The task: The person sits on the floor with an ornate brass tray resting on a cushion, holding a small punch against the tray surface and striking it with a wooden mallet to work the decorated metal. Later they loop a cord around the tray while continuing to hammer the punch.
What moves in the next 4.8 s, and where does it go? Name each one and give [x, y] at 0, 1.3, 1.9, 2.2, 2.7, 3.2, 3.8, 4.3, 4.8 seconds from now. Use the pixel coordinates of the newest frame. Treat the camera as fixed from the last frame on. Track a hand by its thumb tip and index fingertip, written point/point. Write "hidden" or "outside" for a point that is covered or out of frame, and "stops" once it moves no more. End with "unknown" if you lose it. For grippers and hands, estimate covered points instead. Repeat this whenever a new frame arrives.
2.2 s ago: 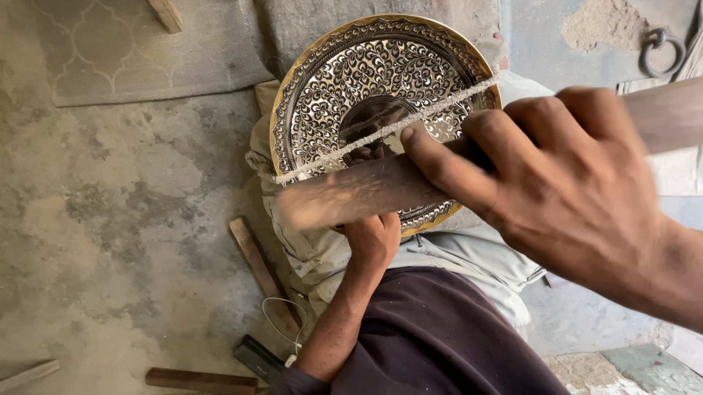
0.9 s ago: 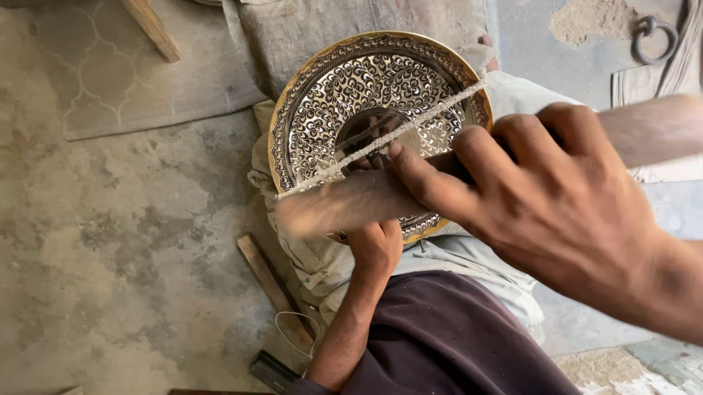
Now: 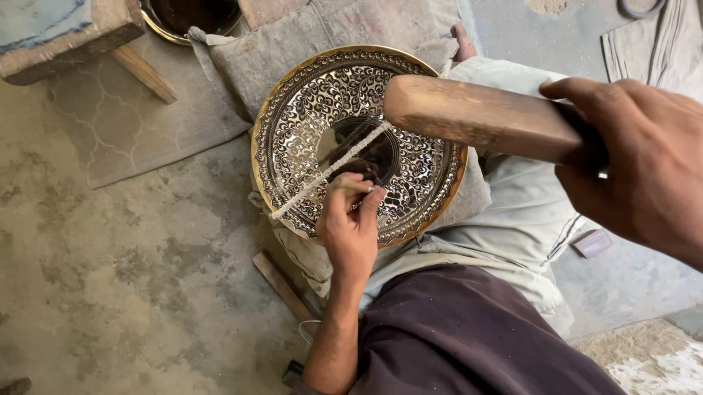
wooden mallet stick: [555, 132] [545, 122] [580, 128] [537, 133] [485, 113] [496, 125] [499, 134] [509, 138] [497, 120]
small metal punch: [359, 187] [407, 168] [366, 189] [383, 190] [382, 184] [391, 189] [392, 187] [393, 186] [392, 179]
left hand: [379, 191]/[365, 185] [410, 185]/[406, 160] [390, 194]/[377, 191] [401, 194]/[387, 187] [404, 190]/[390, 189] [407, 189]/[394, 191] stops
right hand: [566, 150]/[554, 82] [552, 136]/[540, 92] [589, 147]/[574, 100] [559, 128]/[520, 89] [501, 122]/[454, 82] [522, 128]/[481, 93] [533, 137]/[488, 105] [532, 144]/[494, 107] [529, 138]/[497, 95]

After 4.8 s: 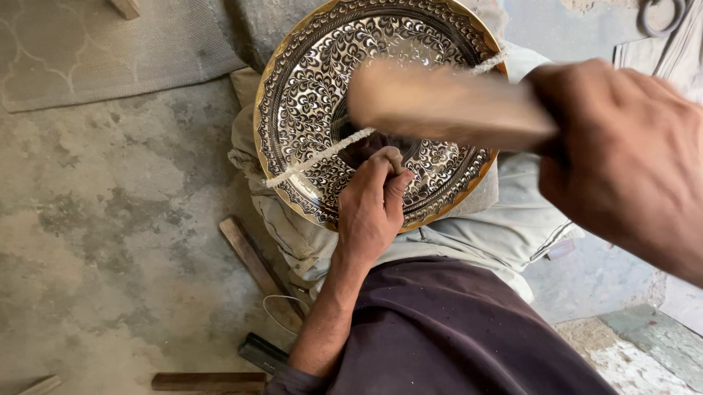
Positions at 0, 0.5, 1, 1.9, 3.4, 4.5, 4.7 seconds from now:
wooden mallet stick: [527, 115] [538, 123] [594, 102] [533, 75] [531, 69] [603, 144] [534, 207]
small metal punch: [394, 160] [400, 164] [404, 160] [390, 157] [390, 162] [312, 188] [258, 206]
left hand: [411, 172]/[397, 169] [414, 170]/[402, 162] [420, 171]/[408, 163] [411, 167]/[395, 161] [408, 167]/[393, 156] [335, 187]/[320, 186] [279, 201]/[263, 196]
right hand: [555, 141]/[536, 88] [561, 141]/[539, 93] [544, 129]/[550, 71] [560, 78]/[525, 38] [540, 90]/[528, 39] [552, 171]/[599, 155] [503, 208]/[536, 196]

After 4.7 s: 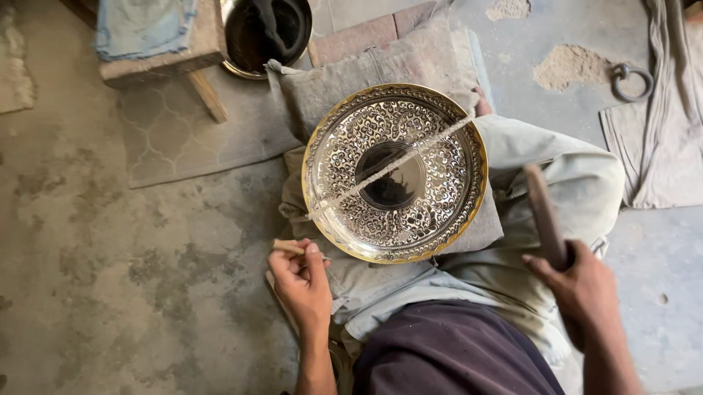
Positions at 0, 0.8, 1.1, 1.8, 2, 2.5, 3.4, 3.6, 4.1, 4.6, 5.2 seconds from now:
wooden mallet stick: [555, 250] [469, 292] [469, 292] [471, 291] [529, 308] [582, 255] [557, 215] [558, 220] [552, 232] [564, 242] [549, 252]
small metal punch: [299, 250] [322, 230] [309, 265] [387, 207] [403, 192] [426, 201] [421, 205] [424, 206] [432, 209] [430, 212] [432, 216]
left hand: [316, 245]/[303, 242] [334, 224]/[323, 207] [320, 260]/[310, 250] [397, 217]/[390, 201] [414, 206]/[409, 185] [423, 217]/[427, 194] [417, 219]/[427, 199] [419, 219]/[430, 197] [419, 221]/[433, 198] [415, 222]/[430, 202] [412, 223]/[431, 208]
right hand: [528, 255]/[561, 243] [412, 205]/[499, 145] [465, 154]/[485, 136] [432, 278]/[460, 227] [494, 319]/[506, 250] [548, 293]/[573, 260] [533, 250]/[534, 207] [527, 256]/[536, 212] [527, 265]/[534, 229] [526, 275]/[538, 236] [514, 286]/[533, 244]

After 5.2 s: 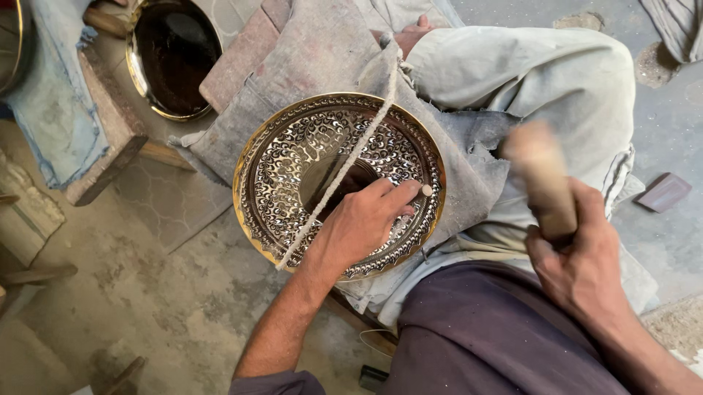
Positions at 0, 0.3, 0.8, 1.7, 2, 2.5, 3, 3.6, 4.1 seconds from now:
wooden mallet stick: [555, 208] [549, 208] [556, 202] [603, 155] [561, 151] [571, 140] [575, 148] [547, 157] [549, 158]
small metal punch: [422, 193] [424, 191] [425, 193] [416, 178] [417, 183] [419, 179] [418, 182] [416, 183] [411, 185]
left hand: [405, 208]/[416, 187] [408, 210]/[418, 188] [412, 206]/[427, 185] [418, 197]/[414, 167] [420, 198]/[415, 171] [418, 198]/[415, 169] [414, 199]/[417, 168] [408, 201]/[414, 171] [405, 200]/[405, 175]
right hand: [540, 233]/[547, 181] [548, 226]/[552, 181] [565, 214]/[563, 169] [589, 182]/[584, 136] [566, 178]/[565, 127] [554, 170]/[543, 121] [550, 180]/[547, 130] [556, 186]/[546, 139] [555, 172]/[546, 141]

